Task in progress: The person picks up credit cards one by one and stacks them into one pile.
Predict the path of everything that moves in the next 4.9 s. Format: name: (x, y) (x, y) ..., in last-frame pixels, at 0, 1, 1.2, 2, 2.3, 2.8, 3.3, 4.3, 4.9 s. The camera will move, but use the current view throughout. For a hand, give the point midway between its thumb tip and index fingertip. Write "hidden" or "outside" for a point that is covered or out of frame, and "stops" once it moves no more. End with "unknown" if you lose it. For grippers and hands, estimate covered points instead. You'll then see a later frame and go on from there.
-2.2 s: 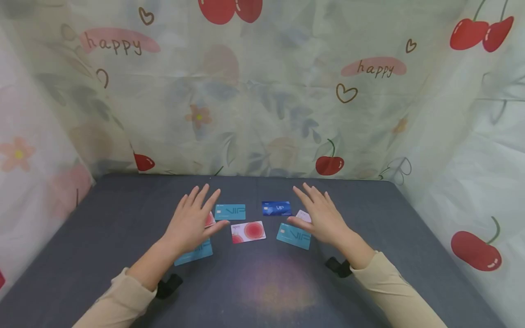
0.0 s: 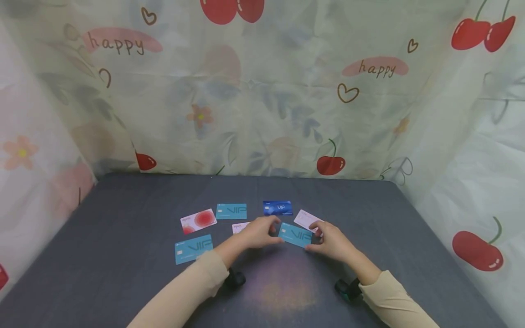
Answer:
teal VIP card: (295, 235) (295, 235) (295, 235) (296, 235) (296, 235) (296, 235) (296, 235) (293, 227) (292, 224)
left hand: (282, 229) (283, 229) (283, 228) (283, 229) (283, 229) (283, 229) (284, 228) (280, 221) (279, 219)
right hand: (306, 236) (307, 236) (307, 237) (307, 237) (307, 237) (307, 237) (307, 237) (304, 227) (303, 224)

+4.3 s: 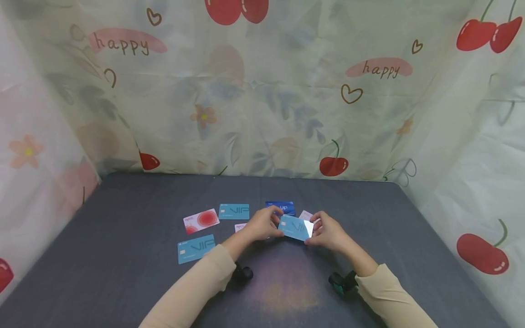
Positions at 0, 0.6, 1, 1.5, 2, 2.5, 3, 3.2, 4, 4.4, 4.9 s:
teal VIP card: (295, 228) (295, 225) (294, 224) (291, 224) (287, 225) (281, 229) (274, 230) (271, 231) (265, 234) (262, 237) (260, 240)
left hand: (283, 222) (281, 219) (280, 218) (278, 218) (274, 220) (267, 224) (261, 227) (258, 228) (251, 231) (248, 233) (247, 236)
right hand: (307, 228) (306, 225) (305, 224) (302, 224) (299, 225) (294, 227) (288, 229) (285, 229) (278, 233) (276, 235) (273, 237)

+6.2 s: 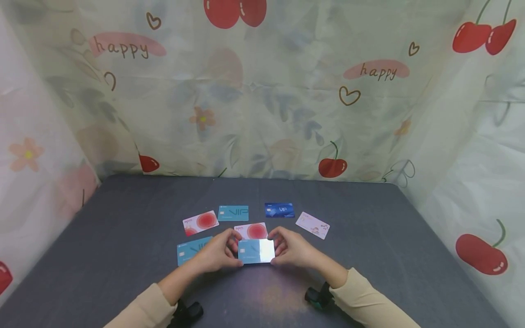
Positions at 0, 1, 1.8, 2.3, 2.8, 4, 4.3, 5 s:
left hand: (243, 248) (244, 254) (244, 255) (244, 255) (244, 256) (241, 249) (237, 240) (232, 229)
right hand: (269, 247) (268, 252) (268, 254) (269, 254) (268, 255) (269, 249) (270, 240) (268, 228)

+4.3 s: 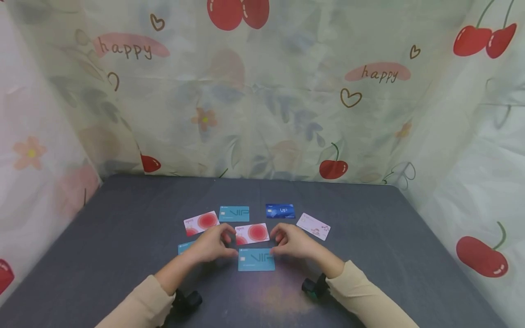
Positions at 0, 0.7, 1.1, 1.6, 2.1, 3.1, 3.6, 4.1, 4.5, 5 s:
left hand: (238, 240) (233, 230) (235, 230) (238, 231) (238, 232) (239, 231) (239, 230) (240, 227) stops
right hand: (271, 241) (269, 229) (268, 229) (265, 229) (265, 230) (265, 229) (266, 228) (266, 225) stops

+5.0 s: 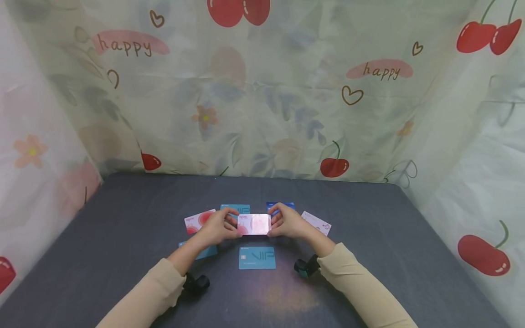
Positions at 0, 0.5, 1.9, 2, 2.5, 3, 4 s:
pink card with red circles: (254, 224) (255, 226) (256, 233) (256, 234) (257, 239) (256, 243) (256, 253)
left hand: (241, 223) (241, 223) (242, 230) (242, 231) (243, 236) (243, 240) (244, 249)
right hand: (269, 222) (269, 222) (271, 231) (271, 231) (271, 236) (271, 240) (272, 249)

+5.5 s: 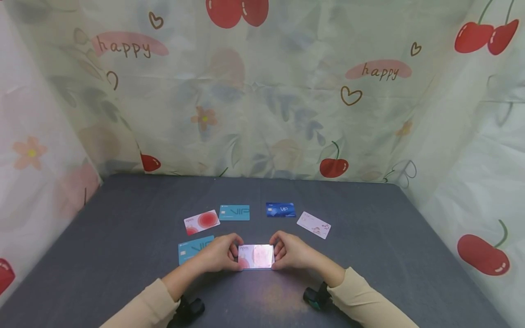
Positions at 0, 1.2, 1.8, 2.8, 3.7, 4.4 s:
left hand: (245, 253) (245, 254) (245, 254) (246, 252) (258, 238) (281, 231)
right hand: (271, 252) (271, 254) (271, 254) (271, 253) (287, 241) (310, 234)

